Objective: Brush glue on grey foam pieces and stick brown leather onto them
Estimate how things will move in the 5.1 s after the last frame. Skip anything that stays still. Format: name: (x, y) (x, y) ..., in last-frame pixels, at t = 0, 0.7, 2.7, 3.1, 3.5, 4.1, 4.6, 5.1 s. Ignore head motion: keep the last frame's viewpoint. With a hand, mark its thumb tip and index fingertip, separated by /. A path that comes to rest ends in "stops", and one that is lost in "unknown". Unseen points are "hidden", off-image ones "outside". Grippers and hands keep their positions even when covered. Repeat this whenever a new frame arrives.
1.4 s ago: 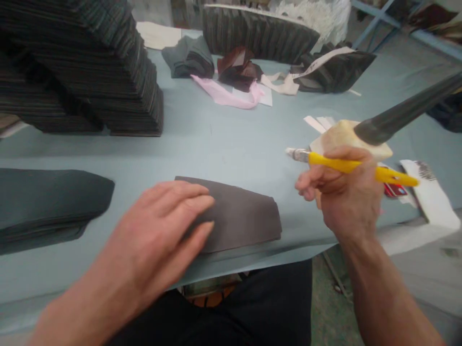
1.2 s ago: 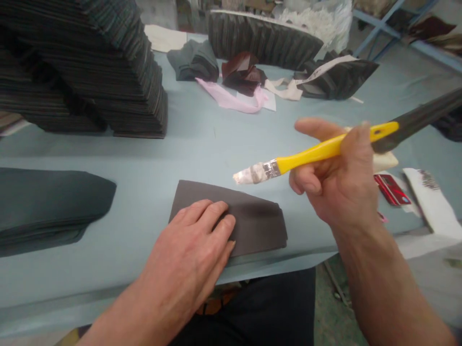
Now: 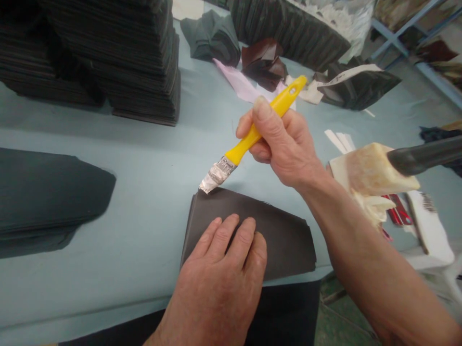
yellow glue brush: (253, 136) (244, 126) (411, 185) (338, 151) (255, 120) (294, 104) hidden outside
left hand: (255, 265)/(259, 237) (250, 266)/(259, 237) (238, 264)/(261, 239) (255, 262)/(262, 238) (252, 261)/(258, 234) (254, 257)/(257, 235) (231, 251)/(243, 253) (250, 272)/(233, 245)
right hand: (260, 69)/(237, 142) (217, 106)/(230, 144) (392, 186)/(357, 200) (311, 148)/(300, 180) (209, 124)/(241, 157) unknown

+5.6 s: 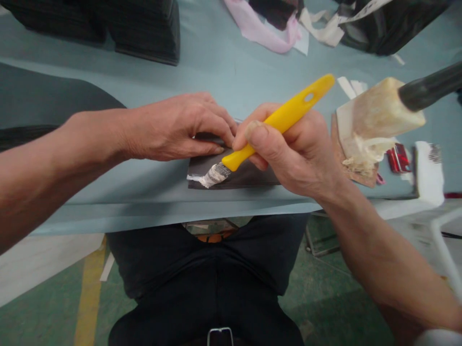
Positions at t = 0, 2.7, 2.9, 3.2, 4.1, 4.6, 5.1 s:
yellow glue brush: (266, 131) hidden (362, 110) (378, 73) (54, 18) (46, 16) outside
left hand: (235, 148)/(229, 156) (20, 93)/(32, 110) (1, 87)/(23, 110) (3, 83)/(4, 105) outside outside unknown

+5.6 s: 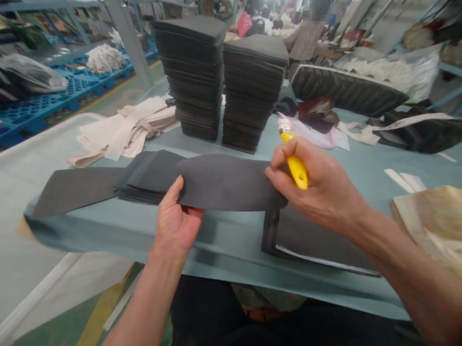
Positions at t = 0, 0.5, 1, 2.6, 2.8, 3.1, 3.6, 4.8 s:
yellow glue brush: (292, 157) (328, 141) (349, 112) hidden hidden outside outside (432, 245)
brown leather piece with dark backing: (227, 183) (299, 188) (289, 159) (336, 148) (354, 155) (348, 216) (352, 231) (337, 229)
left hand: (186, 176)/(186, 171) (246, 176)/(238, 176) (280, 176)/(258, 141) (288, 204)/(277, 201) (291, 207)/(276, 206) (296, 207)/(281, 196) (313, 222)/(295, 222) (300, 220)/(278, 228)
right hand: (270, 175)/(274, 170) (301, 150)/(308, 147) (313, 113)/(327, 106) unknown

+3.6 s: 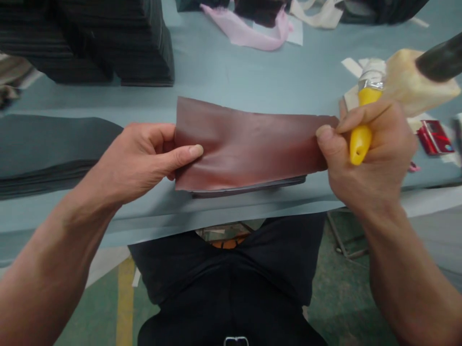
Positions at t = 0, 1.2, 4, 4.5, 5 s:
yellow glue brush: (365, 113) (337, 132) (338, 140) (337, 139) (334, 141)
brown leather piece with dark backing: (253, 148) (246, 152) (247, 153) (242, 154) (246, 153)
left hand: (206, 152)/(196, 160) (205, 155)/(181, 174) unknown
right hand: (321, 131)/(331, 133) (305, 142)/(319, 142) (299, 146)/(312, 151) (296, 149)/(310, 151) (280, 163)/(290, 168)

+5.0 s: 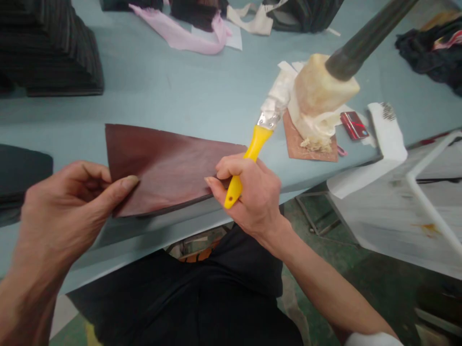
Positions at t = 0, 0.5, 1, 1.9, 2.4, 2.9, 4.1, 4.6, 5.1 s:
yellow glue brush: (256, 146) (244, 149) (242, 152) (207, 138) (237, 141) (239, 139) (272, 142) (267, 126) (255, 129)
brown leather piece with dark backing: (172, 169) (174, 171) (186, 165) (177, 166) (178, 171) (178, 172) (185, 169) (180, 166) (179, 166)
right hand: (214, 173)/(222, 178) (205, 177)/(212, 181) (205, 172)/(211, 180) (183, 157)/(179, 150) (217, 162)/(211, 152) (219, 162)/(212, 151) (242, 146)/(256, 141) (236, 129)/(248, 125) (231, 134)/(242, 132)

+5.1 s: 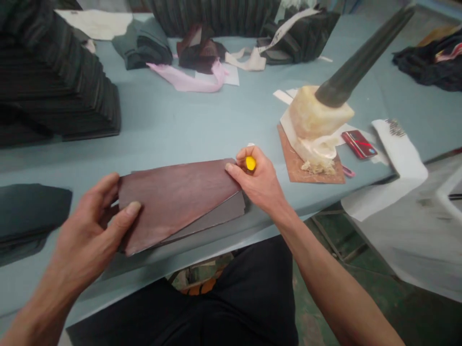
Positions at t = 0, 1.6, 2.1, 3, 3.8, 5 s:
yellow glue brush: (250, 161) (256, 158) (278, 162) (294, 170) (229, 190) hidden
grey foam piece: hidden hidden (164, 167) (152, 123) stops
brown leather piece with dark backing: (179, 200) (188, 199) (129, 164) hidden hidden hidden
right hand: (227, 167)/(239, 163) (219, 166)/(242, 160) (246, 152)/(260, 171) (267, 176)/(276, 184) (243, 160)/(222, 171) unknown

